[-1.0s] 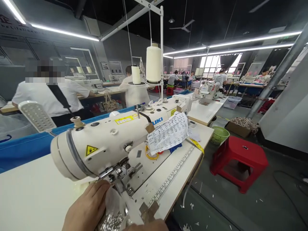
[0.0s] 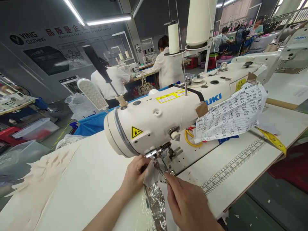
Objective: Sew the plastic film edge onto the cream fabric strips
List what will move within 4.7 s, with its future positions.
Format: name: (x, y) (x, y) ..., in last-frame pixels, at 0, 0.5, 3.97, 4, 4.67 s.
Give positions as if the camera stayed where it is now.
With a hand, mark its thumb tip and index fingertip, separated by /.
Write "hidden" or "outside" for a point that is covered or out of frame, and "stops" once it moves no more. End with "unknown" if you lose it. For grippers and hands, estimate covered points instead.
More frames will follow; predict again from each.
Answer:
wooden-handled awl: (166, 173) (164, 174) (185, 208) (184, 205) (172, 187)
sheer white fabric piece: (160, 183) (159, 182) (174, 223) (174, 223) (166, 211)
left hand: (152, 162)/(153, 165) (152, 162)/(153, 165) (149, 173)/(157, 163) (149, 173)/(157, 162) (152, 176)/(157, 165)
right hand: (173, 186)/(165, 174) (171, 184)/(163, 173) (184, 214)/(175, 201) (184, 214)/(175, 201) (175, 195)/(167, 186)

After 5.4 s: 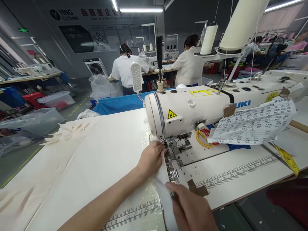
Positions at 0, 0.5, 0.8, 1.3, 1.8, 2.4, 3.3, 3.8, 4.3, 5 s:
wooden-handled awl: (173, 194) (177, 164) (176, 164) (176, 163) (176, 163) (176, 163) (182, 186) hidden hidden (185, 191)
sheer white fabric piece: (165, 186) (166, 174) (165, 174) (165, 174) (165, 173) (165, 174) (169, 186) (175, 195) (175, 194) (176, 191)
left hand: (163, 149)/(165, 152) (162, 148)/(164, 152) (162, 148)/(164, 151) (162, 148)/(164, 151) (161, 150)/(164, 151) (157, 151)/(162, 152) (161, 156)/(170, 156) (164, 166)/(172, 156) (165, 167)/(170, 153) (168, 174)/(171, 158)
right hand: (176, 194)/(166, 183) (180, 169)/(174, 162) (180, 169)/(175, 161) (180, 169)/(174, 162) (179, 169)/(174, 160) (180, 169)/(174, 160) (185, 190)/(178, 182) unknown

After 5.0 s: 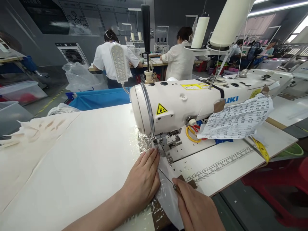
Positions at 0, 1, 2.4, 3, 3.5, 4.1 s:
wooden-handled awl: (175, 187) (167, 170) (191, 174) (191, 176) (179, 177) (162, 178)
sheer white fabric piece: (166, 189) (156, 175) (146, 147) (146, 144) (143, 139) (142, 135)
left hand: (157, 172)/(161, 155) (150, 158)/(156, 148) (161, 173)/(163, 156) (161, 173)/(163, 156) (158, 163)/(159, 150) (155, 162)/(157, 153)
right hand: (182, 195)/(171, 180) (168, 178)/(162, 168) (185, 176)/(180, 170) (185, 176)/(181, 170) (177, 178)/(172, 169) (160, 173)/(156, 165)

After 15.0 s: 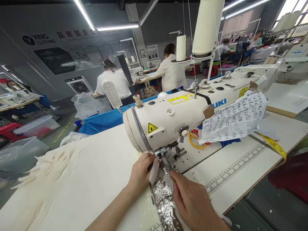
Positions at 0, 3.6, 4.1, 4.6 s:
wooden-handled awl: (171, 176) (190, 195) (180, 184) (172, 194)
sheer white fabric piece: (160, 175) (181, 212) (174, 207) (165, 207)
left hand: (156, 160)/(158, 163) (153, 170)/(162, 161) (157, 175)/(165, 167) (156, 174)/(162, 162)
right hand: (176, 184)/(168, 172) (188, 205)/(182, 194) (180, 190)/(175, 183) (178, 202)/(167, 190)

